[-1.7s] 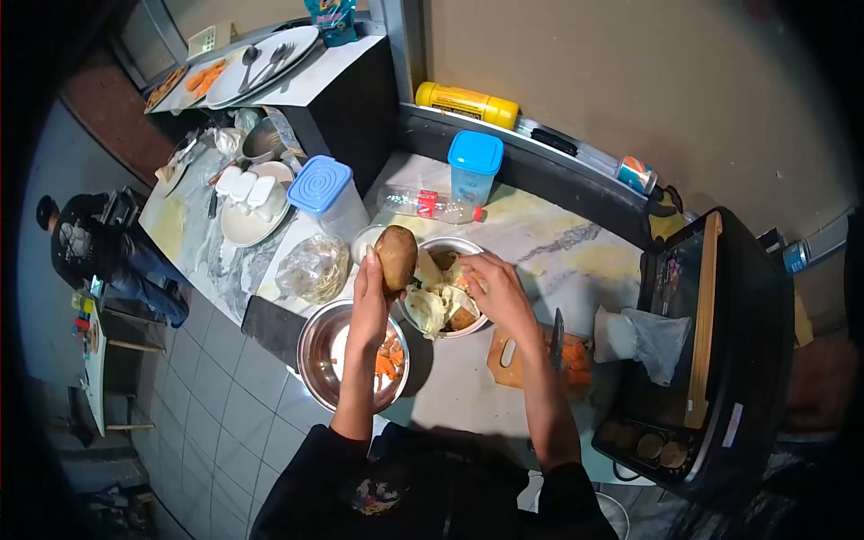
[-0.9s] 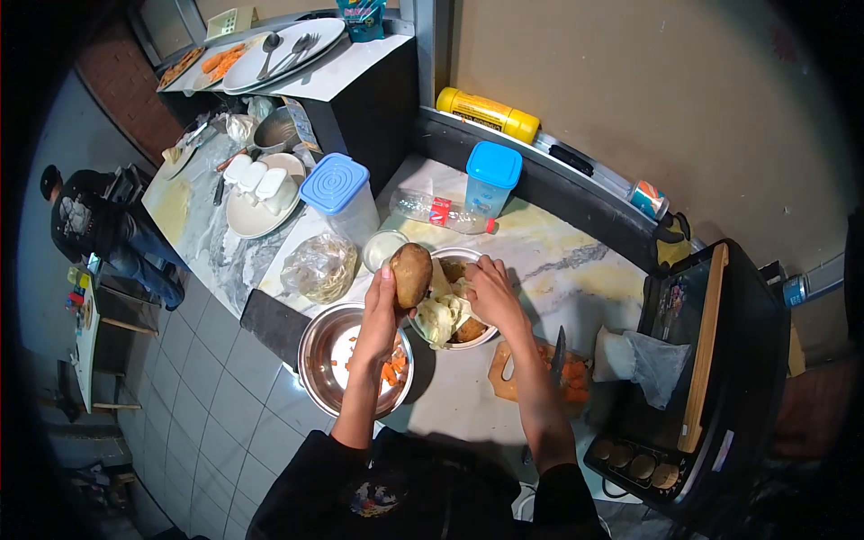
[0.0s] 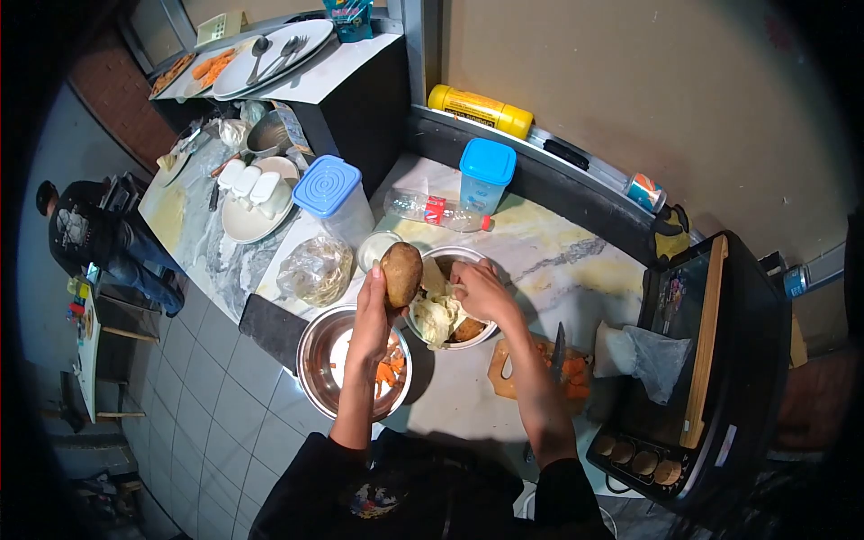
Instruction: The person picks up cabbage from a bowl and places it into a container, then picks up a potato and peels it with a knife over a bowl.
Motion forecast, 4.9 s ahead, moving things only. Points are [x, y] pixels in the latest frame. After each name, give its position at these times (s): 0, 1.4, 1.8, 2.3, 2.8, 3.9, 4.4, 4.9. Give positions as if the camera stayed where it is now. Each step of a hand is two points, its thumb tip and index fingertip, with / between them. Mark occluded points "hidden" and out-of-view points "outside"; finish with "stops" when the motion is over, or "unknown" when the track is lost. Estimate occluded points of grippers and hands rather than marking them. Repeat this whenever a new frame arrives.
large brown potato: [401, 273] [381, 274] [376, 288] [384, 289] [379, 289] [375, 300] [385, 302] [412, 301]
bunch of pale cabbage leaves: [437, 312] [462, 293] [448, 316] [444, 316] [439, 314] [440, 299] [487, 256] [488, 246]
left hand: [373, 266]/[397, 261] [352, 269]/[380, 267] [344, 284]/[374, 279] [350, 282]/[377, 278] [346, 284]/[373, 280] [343, 298]/[372, 288] [355, 299]/[384, 292] [388, 295]/[401, 294]
right hand: [456, 293]/[458, 280] [493, 287]/[501, 259] [474, 331]/[467, 305] [460, 344]/[446, 307] [446, 339]/[441, 293] [433, 317]/[443, 280] [479, 268]/[486, 241] [506, 251]/[495, 223]

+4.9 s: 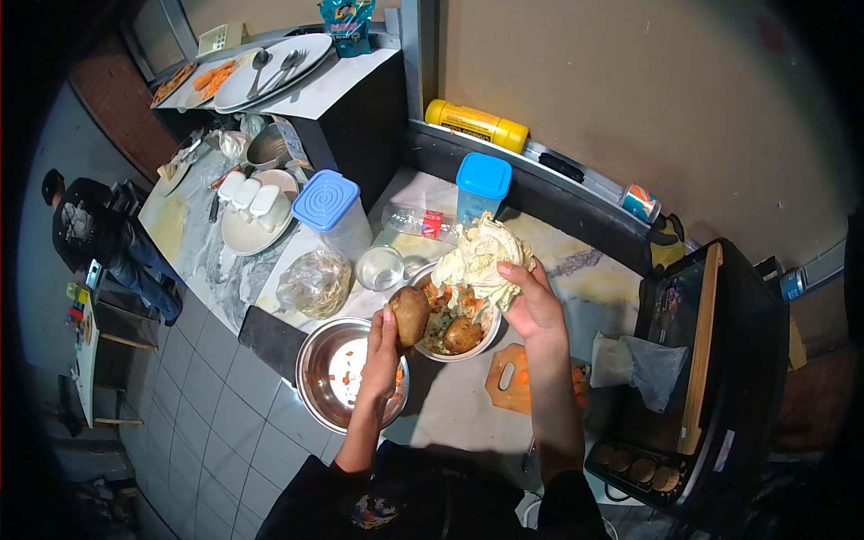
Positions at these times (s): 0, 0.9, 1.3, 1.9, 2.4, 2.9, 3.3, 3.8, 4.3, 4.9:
large brown potato: [409, 315] [439, 320] [441, 319] [442, 319] [441, 321] [443, 320] [443, 320] [444, 320] [443, 322] [408, 304]
bunch of pale cabbage leaves: [483, 261] [524, 142] [513, 131] [491, 152] [482, 154] [479, 158] [482, 159] stops
left hand: [386, 309]/[398, 308] [428, 321]/[419, 310] [429, 319]/[421, 309] [430, 318]/[423, 310] [429, 320]/[424, 311] [432, 321]/[427, 313] [432, 319]/[427, 311] [432, 320]/[427, 312] [431, 321]/[427, 313] [384, 302]/[393, 292]
right hand: [501, 265]/[490, 238] [528, 133]/[526, 119] [506, 128]/[515, 116] [492, 166]/[497, 135] [492, 177]/[480, 148] [491, 186]/[480, 152] [480, 189]/[475, 154] [477, 184]/[475, 151] [475, 191]/[477, 152] [478, 272]/[483, 251]

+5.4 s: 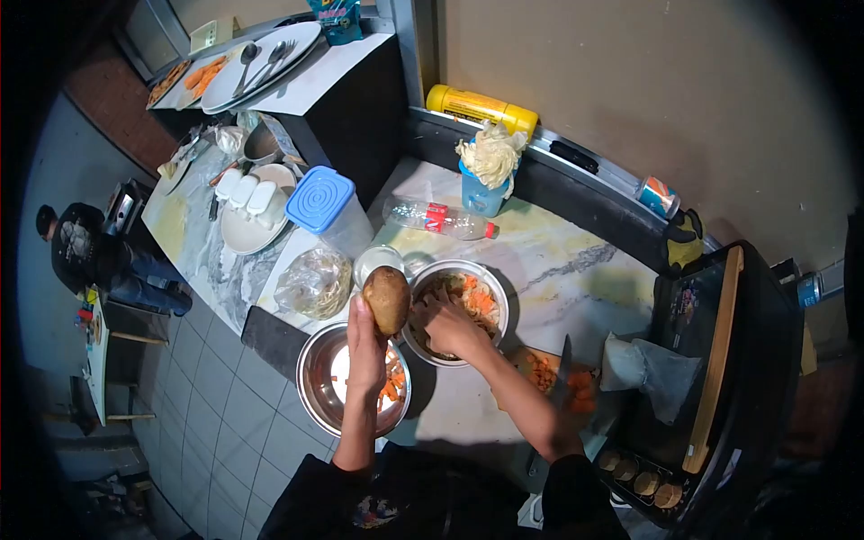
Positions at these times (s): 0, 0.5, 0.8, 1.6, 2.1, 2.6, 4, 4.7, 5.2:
large brown potato: [386, 298] [389, 302] [392, 305] [412, 312] [432, 320] [444, 326] [395, 309] [404, 312] [407, 311]
small cabbage piece: [424, 319] [438, 315] [455, 297] [464, 290] [485, 234] [495, 130] [501, 138] stops
left hand: [356, 302]/[371, 286] [354, 302]/[374, 290] [359, 304]/[378, 293] [386, 308]/[405, 303] [410, 315]/[421, 312] [425, 321]/[434, 320] [367, 302]/[390, 296] [379, 305]/[398, 301] [379, 305]/[395, 301]
right hand: [432, 334]/[421, 310] [437, 333]/[443, 303] [440, 308]/[447, 285] [462, 297]/[456, 274] [490, 245]/[482, 215] [493, 130]/[499, 118] [501, 319]/[480, 295] [493, 318]/[480, 288] [490, 324]/[476, 289]

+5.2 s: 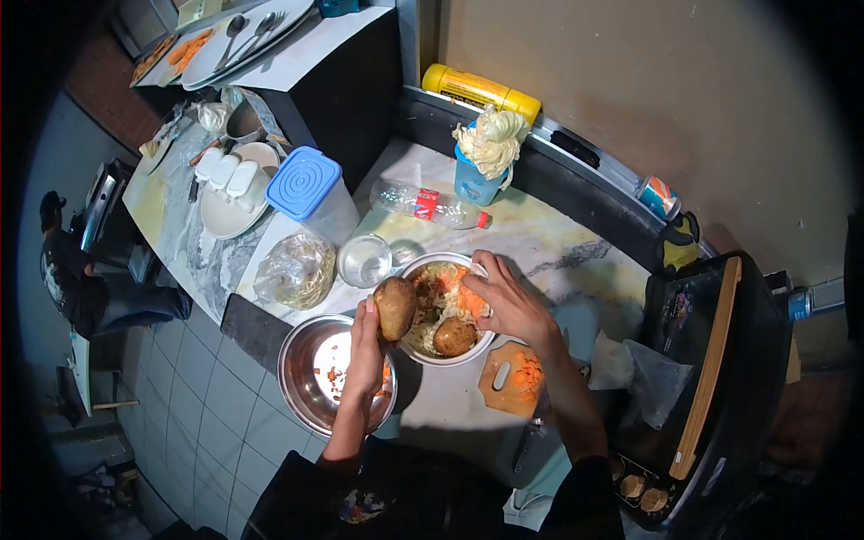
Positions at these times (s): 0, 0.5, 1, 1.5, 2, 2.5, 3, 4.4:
large brown potato: [394, 306] [393, 307] [390, 304] [393, 305] [392, 305] [393, 307] [394, 307] [409, 296]
left hand: [366, 300]/[382, 294] [364, 300]/[381, 294] [362, 300]/[382, 292] [361, 300]/[383, 292] [364, 301]/[388, 293] [363, 301]/[384, 293] [367, 301]/[385, 294] [408, 298]/[392, 287]
right hand: [481, 321]/[468, 283] [482, 320]/[466, 284] [482, 318]/[461, 287] [482, 315]/[459, 284] [481, 322]/[457, 291] [483, 314]/[465, 294] [482, 313]/[472, 280] [460, 323]/[463, 282]

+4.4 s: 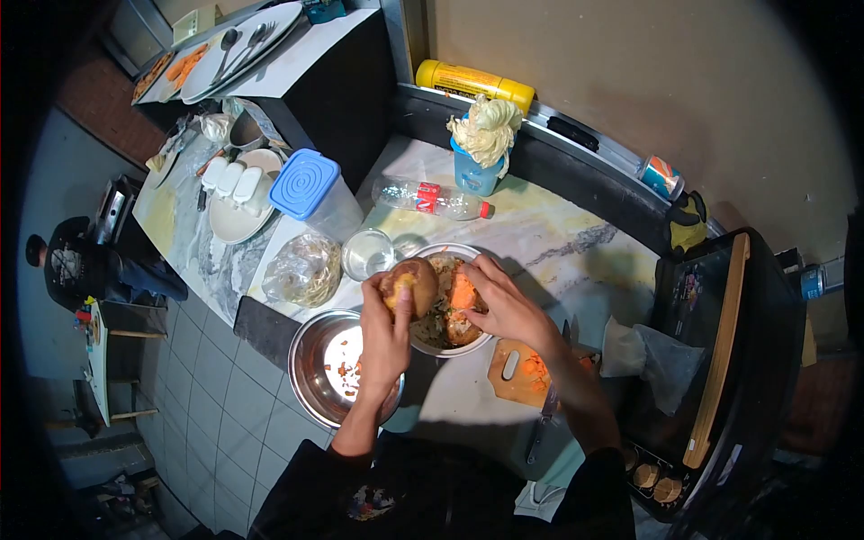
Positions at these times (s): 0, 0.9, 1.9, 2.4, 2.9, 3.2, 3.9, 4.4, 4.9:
large brown potato: [409, 286] [410, 289] [410, 299] [399, 295] [388, 291] [388, 291] [385, 294] stops
orange carrot chunk: [463, 290] [476, 280] [476, 275] [461, 291] [443, 295] [436, 291] [448, 285] [429, 295] [468, 268]
left hand: [407, 288]/[393, 279] [405, 290]/[390, 281] [401, 296]/[394, 289] [389, 293]/[382, 286] [373, 293]/[370, 284] [371, 291]/[371, 284] [370, 293]/[369, 285] [375, 300]/[374, 289] [368, 298]/[371, 290]
right hand: [464, 312]/[464, 271] [481, 301]/[480, 260] [481, 278]/[472, 260] [453, 304]/[465, 269] [439, 305]/[449, 276] [439, 307]/[444, 283] [442, 294]/[455, 275] [443, 307]/[443, 288] [454, 281]/[476, 263]

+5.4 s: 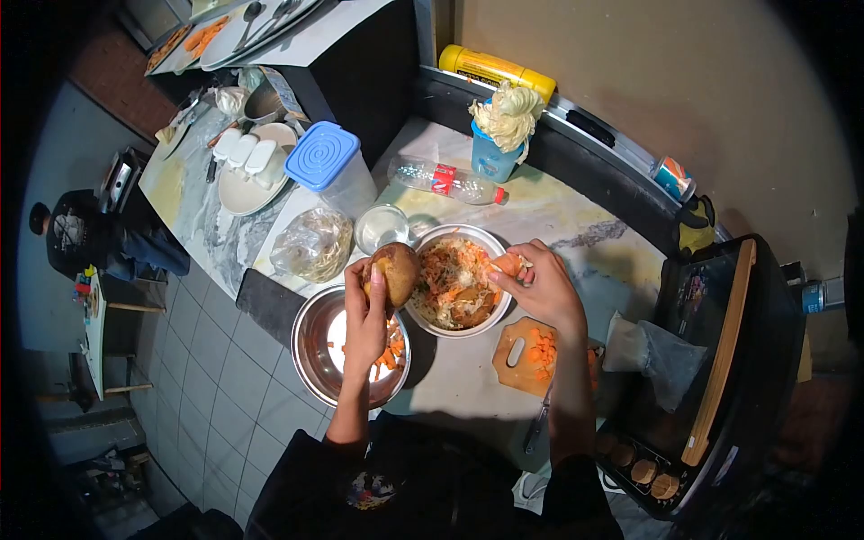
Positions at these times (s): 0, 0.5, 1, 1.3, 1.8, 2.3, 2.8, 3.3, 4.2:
large brown potato: [391, 274] [392, 273] [395, 274] [391, 273] [394, 276] [400, 280] [406, 283] [408, 285] [417, 288]
orange carrot chunk: [508, 265] [463, 263] [451, 258] [456, 257] [466, 255] [468, 258] [461, 269] [461, 269] hidden
left hand: [376, 271]/[377, 263] [375, 272]/[378, 265] [377, 272]/[380, 264] [373, 271]/[379, 263] [374, 274]/[376, 264] [388, 276]/[393, 266] [396, 280]/[399, 271] [401, 281]/[400, 273] [410, 284]/[406, 272]
right hand: [490, 277]/[510, 256] [450, 275]/[470, 265] [452, 267]/[457, 250] [444, 275]/[439, 254] [456, 260]/[473, 243] [465, 262]/[478, 253] [490, 273]/[492, 263] [471, 263]/[477, 260] [460, 274]/[459, 255]

